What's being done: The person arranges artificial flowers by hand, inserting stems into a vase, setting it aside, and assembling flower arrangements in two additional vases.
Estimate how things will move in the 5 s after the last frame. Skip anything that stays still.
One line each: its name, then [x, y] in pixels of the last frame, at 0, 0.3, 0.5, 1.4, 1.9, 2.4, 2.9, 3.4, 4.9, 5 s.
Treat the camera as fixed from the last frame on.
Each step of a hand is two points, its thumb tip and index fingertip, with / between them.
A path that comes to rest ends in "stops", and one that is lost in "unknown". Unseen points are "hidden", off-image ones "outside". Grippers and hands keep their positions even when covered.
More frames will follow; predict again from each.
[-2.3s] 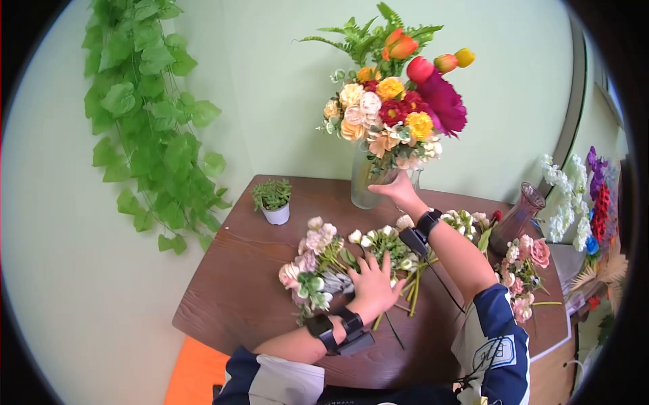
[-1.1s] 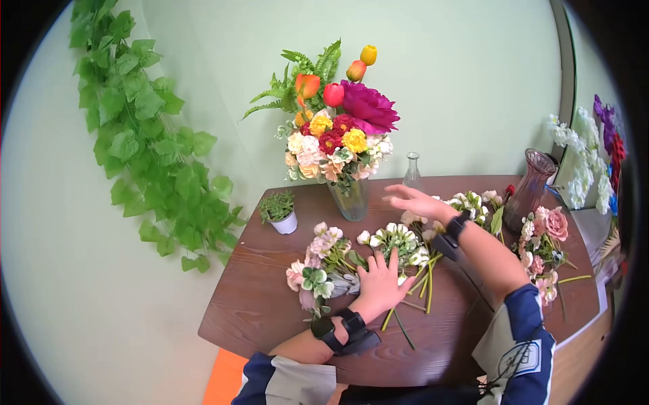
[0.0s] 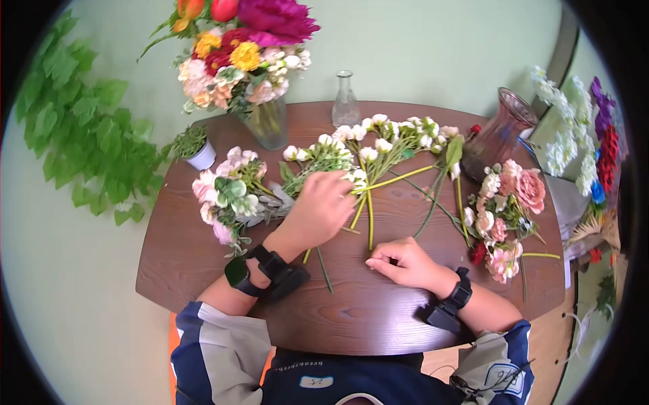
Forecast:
purple ribbed glass vase: [497, 136] [497, 136] [497, 136] [497, 136] [497, 136] [497, 136] [491, 142] [505, 130] [424, 238] [425, 238]
left hand: [347, 211]/[351, 201] [352, 230]/[356, 222] [351, 235]/[352, 230] [343, 238]/[350, 234] [346, 243]/[347, 237] [359, 269]/[364, 267] [365, 280]/[345, 267] [362, 276]/[334, 265] [359, 258]/[340, 251] [359, 233]/[347, 231]
right hand: [369, 265]/[378, 267] [369, 264]/[375, 266] [370, 264]/[374, 265] [430, 201]/[425, 204] [498, 167]/[496, 169] [486, 168]/[498, 156] [503, 118]/[512, 115] [531, 111]/[546, 117] [473, 268]/[477, 250] [474, 269]/[467, 251]

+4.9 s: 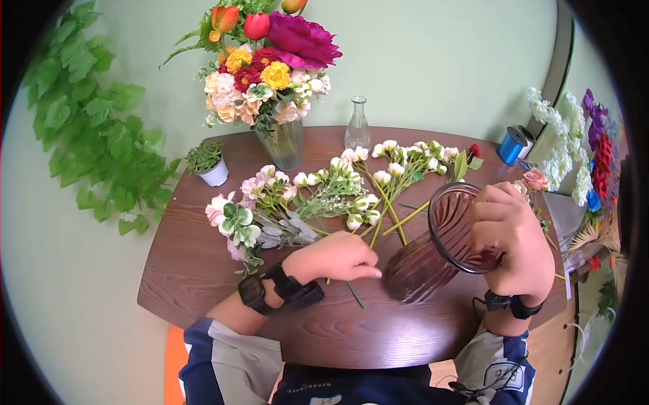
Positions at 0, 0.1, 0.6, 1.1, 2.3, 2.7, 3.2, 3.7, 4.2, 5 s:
purple ribbed glass vase: [442, 247] [442, 247] [453, 238] [453, 238] [453, 238] [453, 238] [453, 238] [444, 239] [453, 235] [498, 221]
lilac and pink rose bouquet: [253, 217] [248, 215] [278, 225] [298, 243] [337, 268] [344, 262] [198, 97] [100, 121] [88, 120] [64, 168]
white bud bunch with greenery: [335, 192] [335, 192] [320, 205] [352, 185] [333, 216] [353, 208] [354, 227] [354, 248] [354, 248] [342, 234]
left hand: [376, 273]/[357, 267] [379, 247]/[366, 246] [111, 184]/[128, 188] [147, 159]/[150, 156] [292, 281]/[301, 228] [270, 268]/[293, 239] [168, 148]/[183, 146] [135, 143]/[167, 131] [136, 143]/[147, 130] [121, 143]/[140, 169]
right hand: [488, 268]/[491, 251] [489, 269]/[483, 252] [440, 358]/[422, 347] [355, 319]/[319, 292] [380, 320]/[349, 299] [375, 309]/[364, 303] [425, 275]/[424, 256] [439, 238]/[465, 249] [472, 225]/[486, 220] [345, 290]/[356, 265]

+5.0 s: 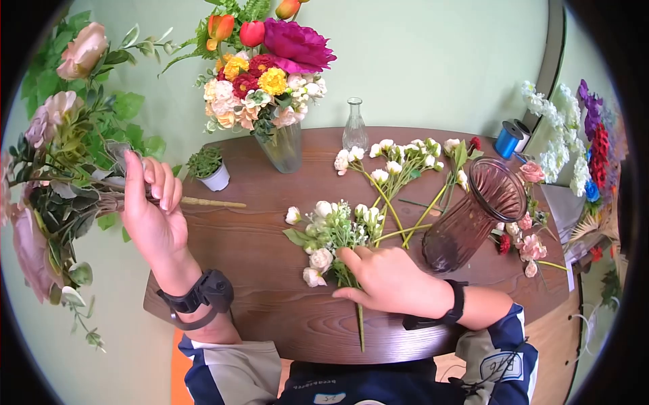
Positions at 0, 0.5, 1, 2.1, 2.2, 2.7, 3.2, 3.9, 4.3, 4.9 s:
lilac and pink rose bouquet: [69, 177] [71, 172] [128, 123] [331, 220] [330, 229] [298, 209] [230, 166] [153, 168] [172, 147] [318, 232]
white bud bunch with greenery: [343, 233] [342, 190] [411, 121] [431, 156] [433, 165] [405, 177] [321, 121] [215, 82] [258, 77] [404, 223]
pale pink flower sprig: [318, 266] [318, 266] [318, 266] [318, 266] [318, 266] [318, 266] [318, 266] [335, 260] [371, 188] [470, 173]
left hand: [127, 152]/[146, 176] [145, 145]/[151, 178] [207, 154]/[197, 146] [251, 242]/[296, 220] [275, 212]/[311, 194] [293, 174]/[297, 176] [272, 181]/[268, 191] [259, 155]/[251, 182] [270, 166]/[254, 180] [328, 172]/[322, 174]
right hand: [348, 287]/[357, 262] [376, 232]/[372, 190] [408, 203]/[444, 156] [384, 274]/[390, 229] [372, 270]/[373, 224] [364, 254]/[358, 228] [354, 250]/[352, 205] [358, 268]/[335, 241] [381, 207]/[386, 171] [434, 195]/[475, 150]

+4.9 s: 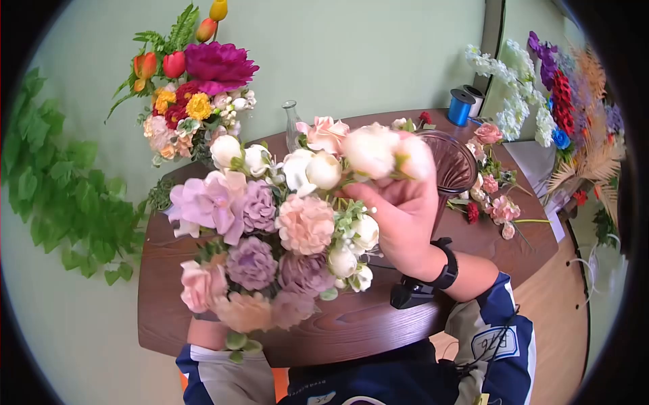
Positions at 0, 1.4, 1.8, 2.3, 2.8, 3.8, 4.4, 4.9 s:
purple ribbed glass vase: [446, 177] [414, 208] [411, 208] [350, 239] [337, 235] [337, 264] [365, 284] [225, 277]
lilac and pink rose bouquet: [256, 243] [110, 236] [86, 219] [37, 260] [67, 157] [223, 226] [226, 226] [80, 256]
white bud bunch with greenery: [340, 218] [86, 235] [61, 242] [63, 186] [89, 90] [298, 229] [315, 222] [103, 213]
pale pink flower sprig: [385, 154] [114, 182] [74, 244] [54, 223] [24, 178] [358, 256] [376, 250] [164, 220]
left hand: [253, 185]/[248, 188] [184, 197]/[185, 221] [158, 221]/[163, 246] [37, 221]/[66, 246] [203, 196]/[194, 225] [269, 265]/[245, 200] [256, 262]/[246, 203] [161, 276]/[160, 226]
right hand: [355, 185]/[393, 127] [404, 194]/[411, 139] [379, 215]/[384, 168] [311, 284]/[324, 187] [299, 276]/[347, 162] [301, 286]/[310, 187] [315, 259]/[306, 226] [373, 167]/[384, 146]

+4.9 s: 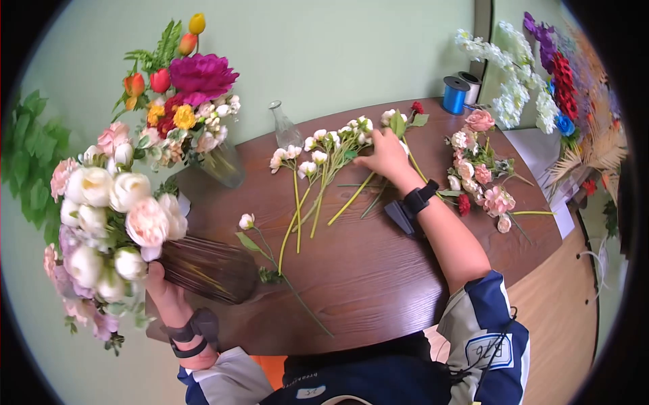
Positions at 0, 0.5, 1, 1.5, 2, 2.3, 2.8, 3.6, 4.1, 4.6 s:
purple ribbed glass vase: [203, 268] [209, 272] [232, 250] [270, 248] [276, 253] [281, 257] [290, 265] [288, 263] [292, 265] [275, 276]
lilac and pink rose bouquet: [86, 253] [118, 245] [146, 218] [195, 205] [231, 207] [258, 188] [265, 176] [274, 180] [276, 183] [250, 192]
white bud bunch with greenery: [104, 218] [160, 201] [202, 170] [273, 137] [314, 148] [321, 126] [317, 109] hidden hidden hidden
pale pink flower sprig: [155, 221] [195, 204] [241, 175] hidden hidden hidden hidden hidden hidden hidden
pale pink flower sprig: [286, 159] [286, 159] [286, 159] [321, 195] [342, 30] [537, 100] hidden [284, 8] [298, 14] [261, 98]
single white bud on dark green stem: [279, 273] [279, 273] [280, 236] [295, 242] stops
left hand: [152, 268]/[153, 226] [172, 257]/[154, 246] [206, 235]/[197, 225] [235, 249]/[221, 237] [258, 258]/[252, 241] [280, 264]/[280, 245] [294, 262]/[288, 236] [299, 261]/[273, 231] [300, 262]/[280, 234] [290, 268]/[271, 231]
right hand: [358, 161]/[370, 139] [306, 220]/[296, 203] [301, 263]/[293, 251] [315, 195]/[325, 191] [337, 118]/[333, 115] [426, 76]/[393, 62] [187, 90]/[189, 115] [226, 190]/[226, 180] [170, 159]/[181, 161] [143, 153]/[114, 98]

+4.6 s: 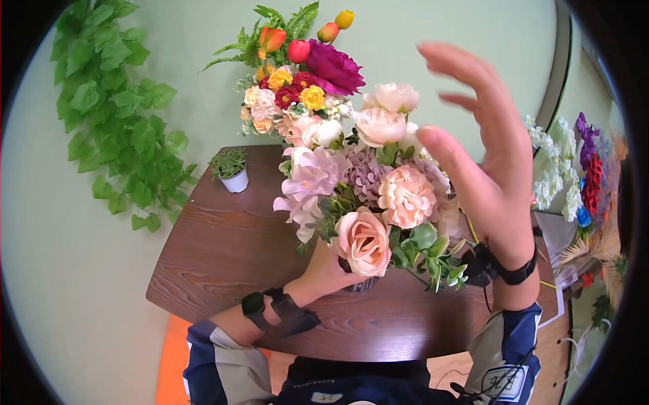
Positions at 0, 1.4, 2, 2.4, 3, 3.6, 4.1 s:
purple ribbed glass vase: [357, 278] [348, 274] [330, 256] [337, 247] [340, 251] [352, 247] [357, 261]
lilac and pink rose bouquet: [360, 194] [326, 199] [303, 186] [330, 168] [331, 164] [364, 164] [369, 162]
white bud bunch with greenery: hidden [385, 141] hidden hidden [312, 112] [284, 136] [277, 155]
pale pink flower sprig: [385, 116] [341, 138] [306, 132] [321, 126] [315, 127] [346, 126] [348, 126]
white flower sprig: hidden hidden hidden hidden hidden [428, 194] [586, 244]
single white bud on dark green stem: [408, 250] [408, 250] [408, 250] [397, 241] [414, 242] stops
left hand: [374, 274]/[367, 236] [338, 268]/[335, 242] [319, 254]/[311, 217] [341, 244]/[320, 204] [334, 242]/[318, 209] [351, 249]/[334, 213] [364, 258]/[345, 221]
right hand: [429, 125]/[429, 63] [433, 202]/[436, 201] [407, 253]/[401, 239] [393, 249]/[392, 230] [409, 224]/[409, 218] [434, 194]/[436, 184] [545, 217]/[519, 205]

